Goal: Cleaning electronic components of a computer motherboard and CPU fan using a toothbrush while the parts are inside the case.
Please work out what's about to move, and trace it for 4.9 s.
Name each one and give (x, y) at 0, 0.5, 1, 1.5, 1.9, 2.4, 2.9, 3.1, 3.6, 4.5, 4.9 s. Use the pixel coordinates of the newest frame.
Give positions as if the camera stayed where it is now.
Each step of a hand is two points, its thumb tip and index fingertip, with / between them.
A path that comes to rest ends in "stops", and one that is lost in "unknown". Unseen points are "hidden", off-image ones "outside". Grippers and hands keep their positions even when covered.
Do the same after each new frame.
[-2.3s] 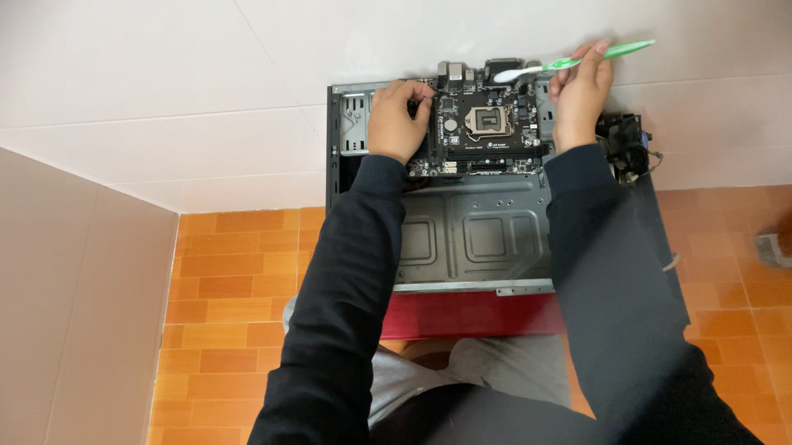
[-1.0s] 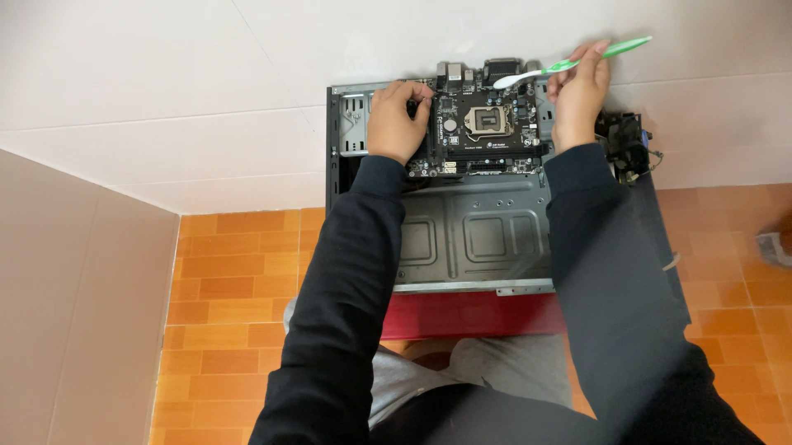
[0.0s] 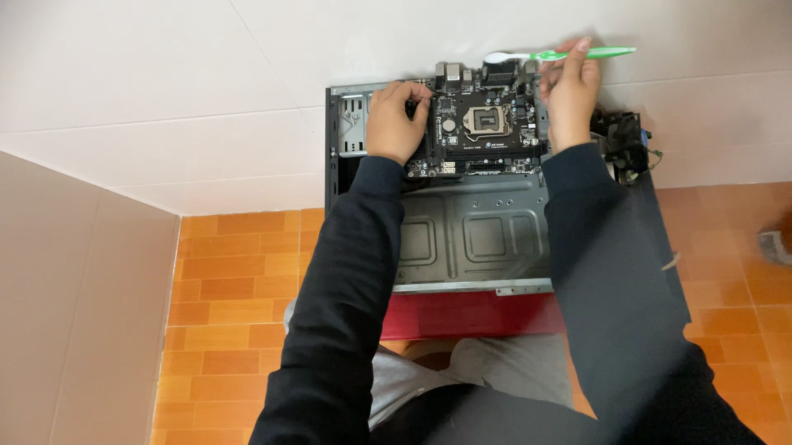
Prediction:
green and white toothbrush: (561, 54) (559, 55) (565, 56) (571, 54) (568, 55) (569, 58) (579, 55) stops
right hand: (584, 41)/(559, 50) (584, 41)/(557, 50) (595, 42)/(565, 50) (596, 39)/(575, 50) (595, 41)/(571, 50) (600, 43)/(571, 51) (616, 46)/(585, 47) stops

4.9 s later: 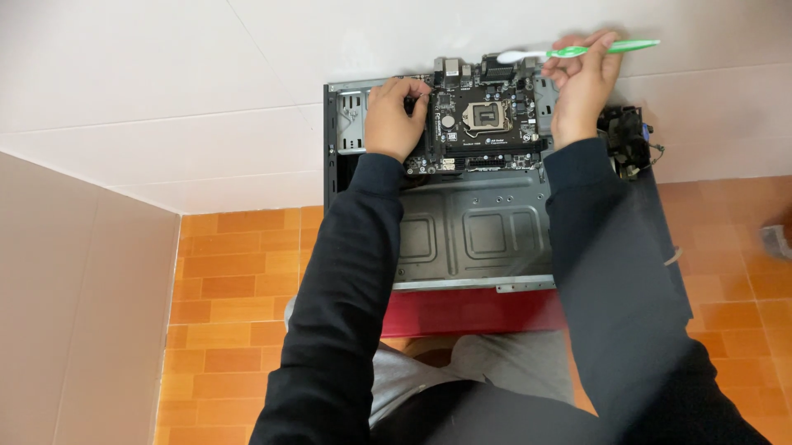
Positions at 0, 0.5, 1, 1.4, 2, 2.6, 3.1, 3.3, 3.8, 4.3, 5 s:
green and white toothbrush: (578, 51) (582, 54) (580, 56) (600, 55) (596, 60) (583, 64) (575, 65) stops
right hand: (613, 36)/(589, 40) (617, 38)/(598, 38) (615, 37)/(595, 36) (637, 45)/(622, 37) (633, 41)/(617, 27) (607, 40)/(607, 29) (601, 38)/(590, 30) stops

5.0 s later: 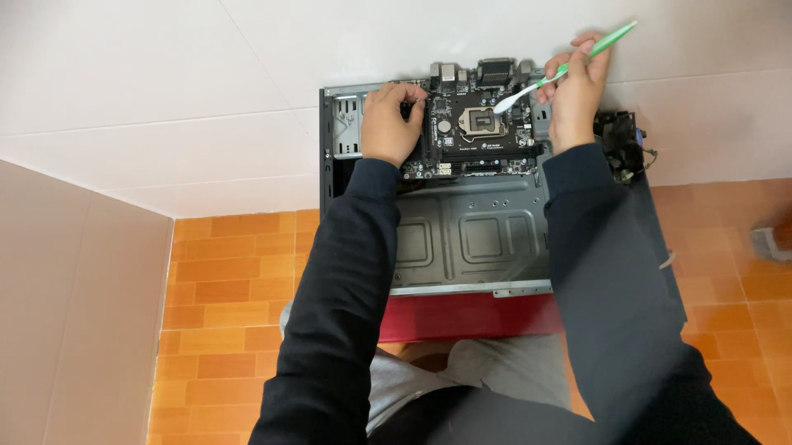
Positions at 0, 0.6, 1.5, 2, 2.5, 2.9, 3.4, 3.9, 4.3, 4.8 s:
green and white toothbrush: (564, 68) (556, 76) (539, 79) (531, 77) (565, 85) (546, 95) (544, 93) (549, 85) (551, 82) (577, 85)
black motherboard: (469, 122) (469, 121) (471, 123) (471, 124) (468, 129) (467, 126) (469, 127) (468, 129) (466, 124) (456, 134)
left hand: (416, 108)/(421, 100) (417, 108)/(422, 99) (421, 107)/(424, 101) (424, 108)/(426, 102) (412, 112)/(388, 91) (420, 110)/(384, 96) (423, 112)/(384, 100) (423, 113)/(383, 108) (415, 102)/(388, 97) (424, 98)/(416, 66)
right hand: (592, 42)/(578, 37) (576, 41)/(559, 37) (560, 45)/(551, 49) (552, 50)/(547, 52) (595, 41)/(569, 76) (570, 46)/(539, 78) (572, 49)/(536, 73) (582, 42)/(542, 64) (585, 41)/(548, 65) (609, 41)/(586, 69)

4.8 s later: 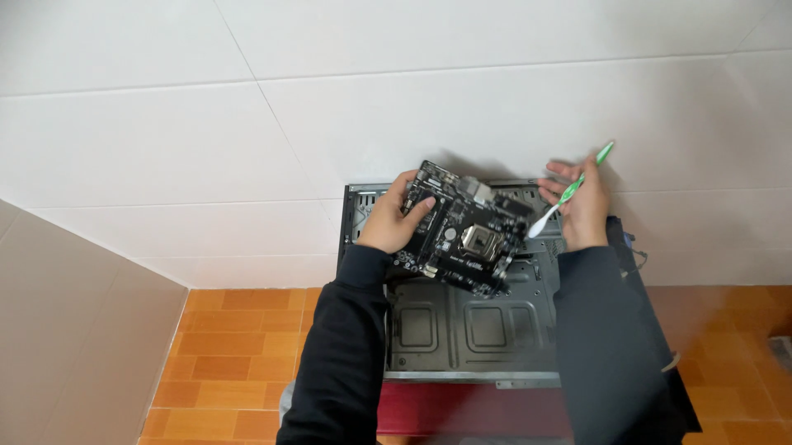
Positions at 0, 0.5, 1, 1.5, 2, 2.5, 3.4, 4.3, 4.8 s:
green and white toothbrush: (570, 190) (573, 193) (564, 192) (561, 187) (560, 185) (517, 203) (488, 222) (509, 202) (543, 188)
black motherboard: (460, 230) (457, 286) (471, 306) (475, 297) (480, 298) (465, 295) (455, 289) (456, 271) (475, 244)
left hand: (434, 199)/(429, 172) (458, 250)/(461, 220) (477, 266)/(480, 241) (475, 258)/(461, 231) (466, 264)/(446, 235) (468, 264)/(464, 242) (462, 265)/(453, 239) (425, 183)/(443, 207) (435, 261)/(425, 244)
right hand: (597, 157)/(578, 178) (595, 154)/(578, 182) (590, 155)/(570, 181) (586, 152)/(565, 175) (587, 151)/(563, 172) (495, 178)/(492, 205) (469, 245)/(495, 223) (476, 225)/(515, 214) (506, 200)/(548, 195)

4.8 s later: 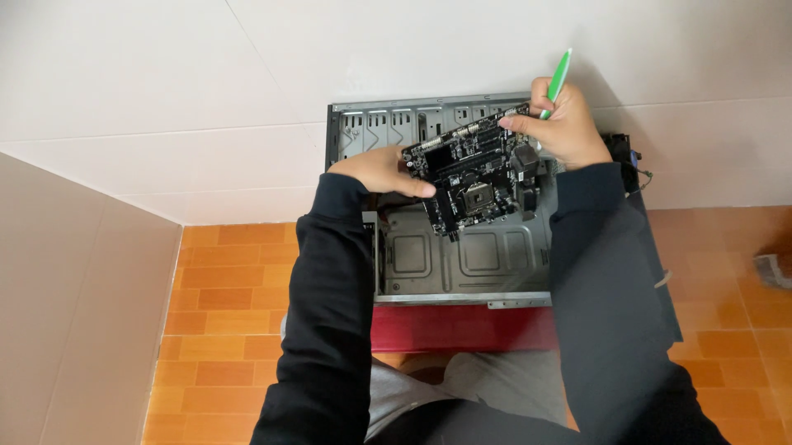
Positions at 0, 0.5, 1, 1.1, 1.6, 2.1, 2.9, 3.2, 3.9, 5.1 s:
green and white toothbrush: (548, 106) (571, 92) (584, 93) (580, 96) (599, 92) (578, 91) (576, 93) (577, 95) (577, 97) (599, 91)
black motherboard: (473, 173) (481, 155) (483, 135) (482, 133) (460, 176) (457, 231) (452, 244) (453, 246) (453, 246) (454, 254)
left hand: (430, 192)/(419, 177) (434, 168)/(440, 159) (435, 127)/(440, 102) (434, 120)/(440, 101) (444, 139)/(455, 125) (468, 189)/(475, 181) (462, 210)/(465, 204) (461, 213)/(461, 205) (455, 214)/(458, 203) (448, 214)/(451, 205)
right hand: (507, 123)/(553, 114) (526, 102)/(571, 104) (548, 88)/(585, 99) (545, 92)/(583, 99) (593, 58)/(600, 79) (543, 79)/(556, 77) (564, 62)/(549, 67) (573, 58)/(569, 87) (573, 58)/(577, 91) (633, 54)/(613, 88)

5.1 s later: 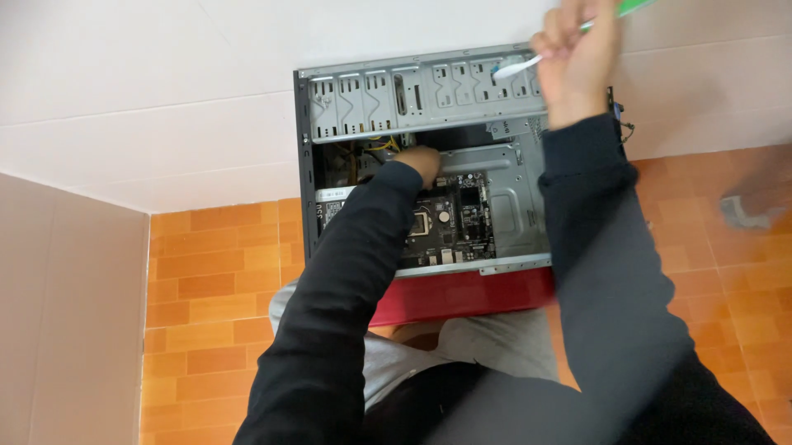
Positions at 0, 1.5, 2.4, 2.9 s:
green and white toothbrush: (574, 33) (635, 105) (560, 38) (491, 59)
black CPU cooling fan: (616, 119) (607, 111) (518, 43) (469, 63)
left hand: (427, 183)/(430, 173) (368, 61)/(413, 41) (366, 52)/(401, 54) (437, 118)/(453, 128)
right hand: outside/(589, 29) (606, 103)/(628, 121) (509, 56)/(537, 19) (460, 79)/(490, 45)

